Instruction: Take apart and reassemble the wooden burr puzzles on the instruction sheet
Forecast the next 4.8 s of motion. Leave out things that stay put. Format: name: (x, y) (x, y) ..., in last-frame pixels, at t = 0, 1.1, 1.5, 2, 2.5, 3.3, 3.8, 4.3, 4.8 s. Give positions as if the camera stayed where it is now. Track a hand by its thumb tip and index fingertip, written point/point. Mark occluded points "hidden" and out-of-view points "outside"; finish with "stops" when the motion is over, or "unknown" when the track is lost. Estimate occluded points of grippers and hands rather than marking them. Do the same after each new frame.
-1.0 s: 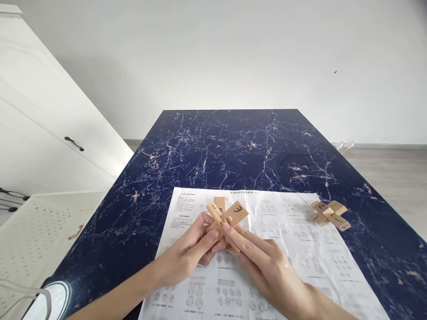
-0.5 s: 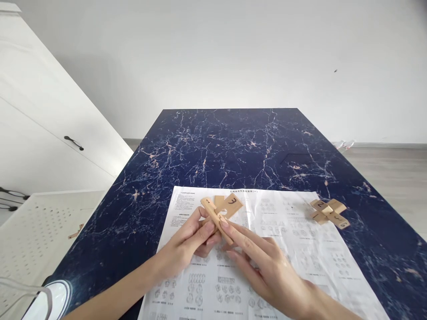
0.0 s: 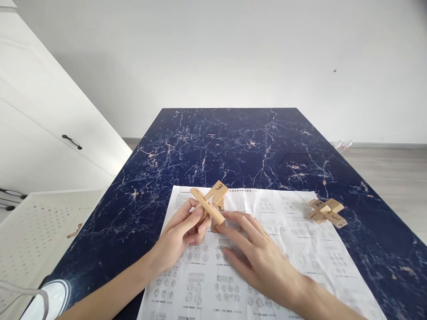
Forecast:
wooden puzzle piece marked 1: (219, 216) (238, 222) (241, 225) (241, 230) (234, 244) (231, 250) (228, 252) (239, 244) (244, 244)
wooden puzzle piece marked 2: (207, 206) (206, 202) (215, 216) (213, 220) (220, 240) (219, 246) (222, 246) (233, 233) (238, 233)
wooden puzzle piece marked 3: (213, 198) (208, 192) (220, 203) (217, 211) (221, 232) (222, 235) (232, 242) (242, 223) (246, 224)
left hand: (204, 206)/(204, 217) (209, 207)/(211, 214) (221, 221)/(225, 224) (222, 225)/(226, 236) (222, 251)/(226, 265) (211, 231)/(238, 252) (223, 230)/(250, 252) (234, 246)/(235, 265) (234, 250)/(227, 267)
right hand: (230, 247)/(214, 228) (238, 242)/(235, 207) (251, 251)/(230, 205) (236, 268)/(237, 200) (223, 295)/(231, 210) (221, 299)/(227, 213) (216, 292)/(228, 216) (231, 278)/(232, 210) (236, 277)/(237, 206)

